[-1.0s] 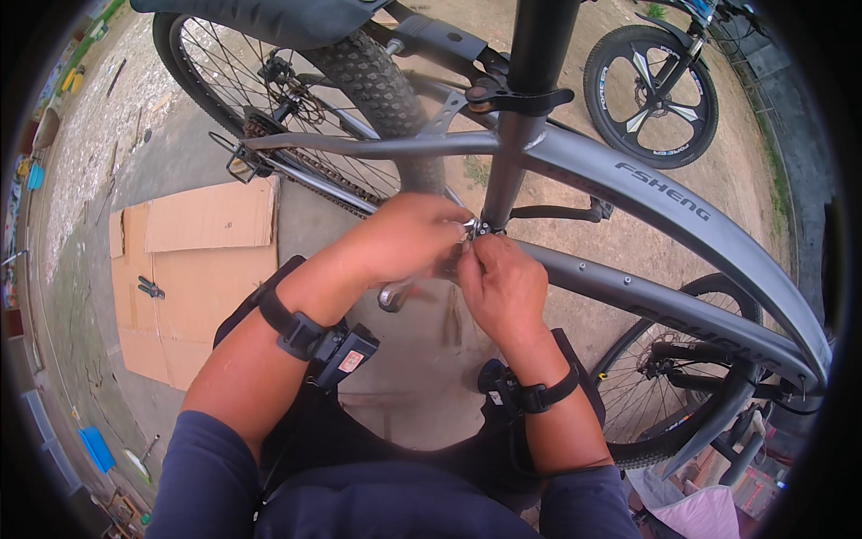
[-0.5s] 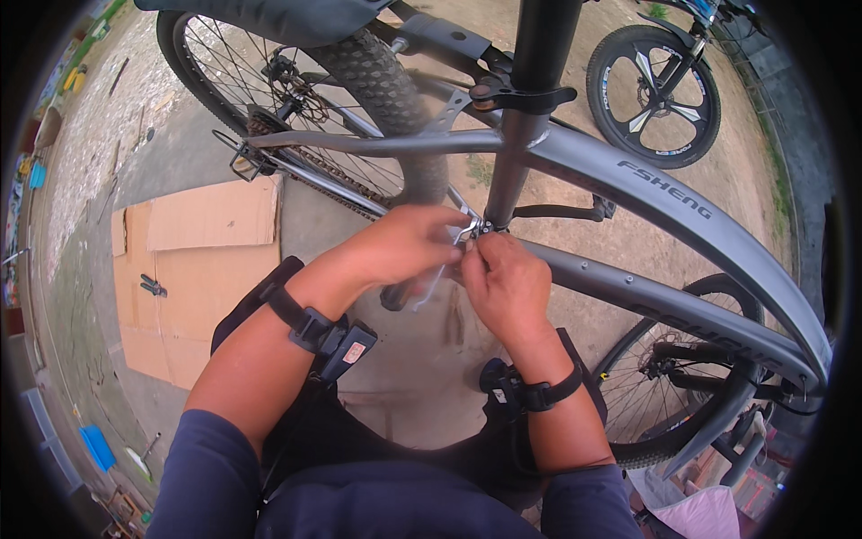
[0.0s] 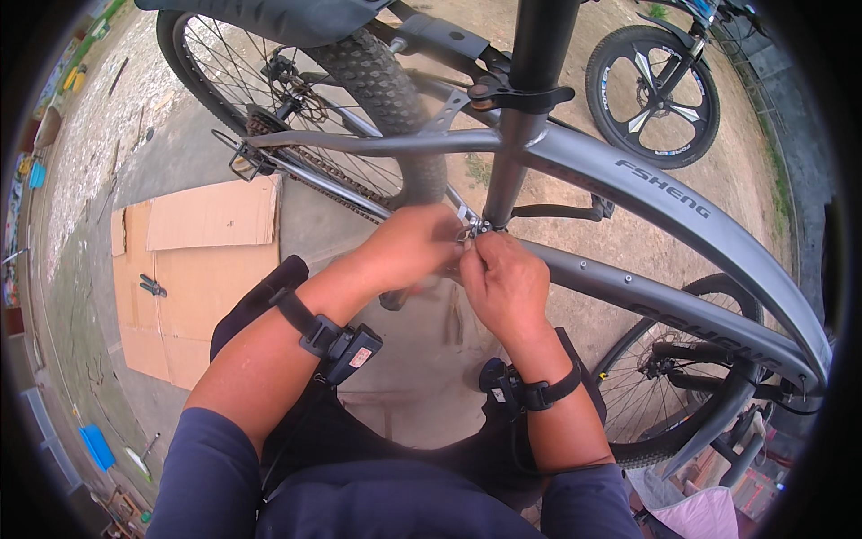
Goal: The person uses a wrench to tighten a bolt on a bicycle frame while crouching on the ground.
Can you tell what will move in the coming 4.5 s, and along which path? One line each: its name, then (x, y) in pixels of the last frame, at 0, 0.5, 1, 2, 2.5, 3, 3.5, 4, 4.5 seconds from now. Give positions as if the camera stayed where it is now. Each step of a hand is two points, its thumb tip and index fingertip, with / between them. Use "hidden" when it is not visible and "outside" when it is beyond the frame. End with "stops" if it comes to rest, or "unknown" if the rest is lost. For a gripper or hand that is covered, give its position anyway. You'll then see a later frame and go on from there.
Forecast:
silver offset wrench: (442, 265) (434, 268) (432, 260) (434, 255) (438, 249) (435, 263) (459, 266) stops
left hand: (455, 249)/(453, 239) (451, 242)/(455, 226) (457, 221)/(466, 224) (462, 215)/(473, 218) (467, 216)/(471, 227) (469, 220)/(480, 222) (475, 228)/(484, 221) stops
right hand: (470, 250)/(480, 258) (473, 247)/(482, 258) (472, 253)/(478, 259) (472, 252)/(479, 258) (474, 248)/(483, 259) (473, 250)/(483, 260) (486, 246)/(494, 258) stops

